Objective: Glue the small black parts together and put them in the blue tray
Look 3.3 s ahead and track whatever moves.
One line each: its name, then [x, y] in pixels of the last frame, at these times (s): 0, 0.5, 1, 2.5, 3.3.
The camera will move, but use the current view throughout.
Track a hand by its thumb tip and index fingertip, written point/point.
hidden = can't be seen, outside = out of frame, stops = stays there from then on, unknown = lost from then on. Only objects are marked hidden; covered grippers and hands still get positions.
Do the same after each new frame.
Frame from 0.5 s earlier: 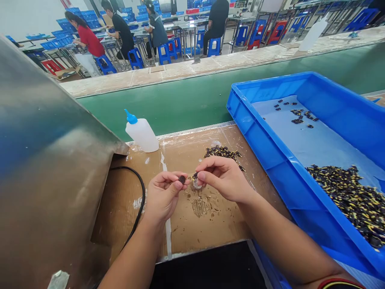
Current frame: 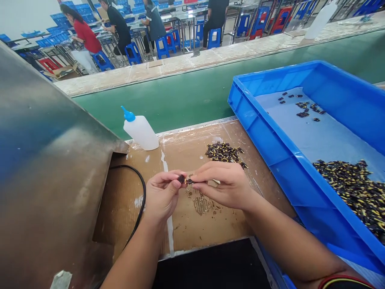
small flat black part: [181, 178] [183, 178] [184, 178] [185, 176] [185, 171]
small black and yellow part: [189, 181] [189, 179] [189, 179] [187, 178] [186, 172]
left hand: [182, 182]/[177, 180] [184, 182]/[179, 180] [184, 181]/[182, 180] [186, 179]/[180, 177] [186, 178]/[182, 171]
right hand: [194, 187]/[190, 185] [193, 187]/[191, 184] [193, 187]/[194, 183] [193, 183]/[191, 183] [195, 178]/[189, 178]

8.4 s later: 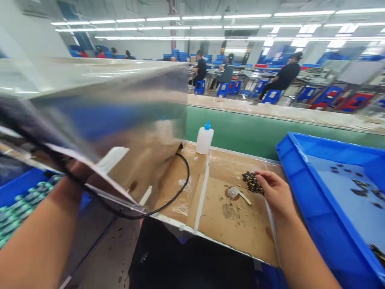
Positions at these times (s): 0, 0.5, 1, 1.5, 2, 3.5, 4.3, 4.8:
small black and yellow part: hidden [253, 181] [247, 185] [244, 185] [237, 185] [239, 184] [238, 179] [236, 177]
right hand: [257, 176]/[256, 174] [254, 181]/[253, 181] [250, 188]/[246, 187] [248, 185]/[246, 185] [242, 186]/[237, 185] [244, 185]/[240, 185] [240, 182]/[239, 178] [238, 183]/[239, 179]

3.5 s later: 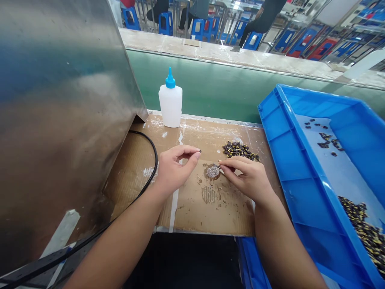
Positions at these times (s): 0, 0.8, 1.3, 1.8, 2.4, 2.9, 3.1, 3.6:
small flat black part: [200, 150] [201, 152] [208, 157] [209, 158] [211, 158] [214, 160] [214, 159] [217, 158]
left hand: [198, 154]/[199, 153] [201, 151]/[196, 154] [210, 157]/[203, 161] [210, 158]/[205, 161] [211, 159]/[206, 162] [213, 159]/[208, 161] [212, 160]/[209, 161] [211, 164]/[214, 160]
right hand: [224, 166]/[219, 166] [221, 168]/[219, 162] [217, 171]/[219, 168] [217, 169]/[218, 168] [218, 168]/[218, 168] [220, 168]/[219, 167] [219, 168]/[219, 167] [225, 165]/[224, 163]

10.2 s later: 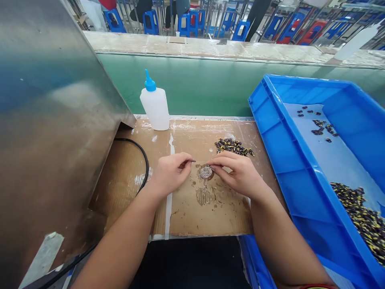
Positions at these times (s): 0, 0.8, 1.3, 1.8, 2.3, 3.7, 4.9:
small flat black part: [193, 161] [210, 141] [206, 143] [201, 146] [191, 157] [196, 161] [195, 161]
small black and yellow part: [208, 165] [223, 148] [245, 136] [232, 144] [209, 161] [212, 167] [201, 166]
left hand: [190, 164]/[193, 163] [187, 152]/[191, 151] [212, 142]/[217, 142] [203, 149]/[203, 144] [194, 157]/[191, 158] [192, 167]/[199, 165] [193, 162]/[189, 165]
right hand: [214, 166]/[208, 166] [227, 149]/[224, 147] [249, 137]/[245, 136] [235, 145]/[231, 145] [212, 159]/[209, 158] [215, 164]/[212, 164] [205, 174]/[202, 169]

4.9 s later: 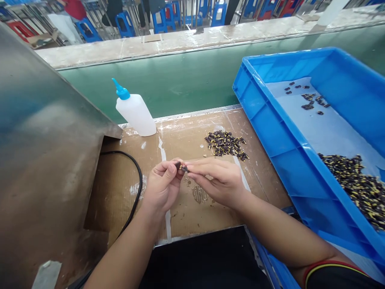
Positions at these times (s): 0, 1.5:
left hand: [176, 166]/[175, 169] [183, 167]/[183, 162]
right hand: [190, 176]/[184, 173] [194, 168]/[187, 167]

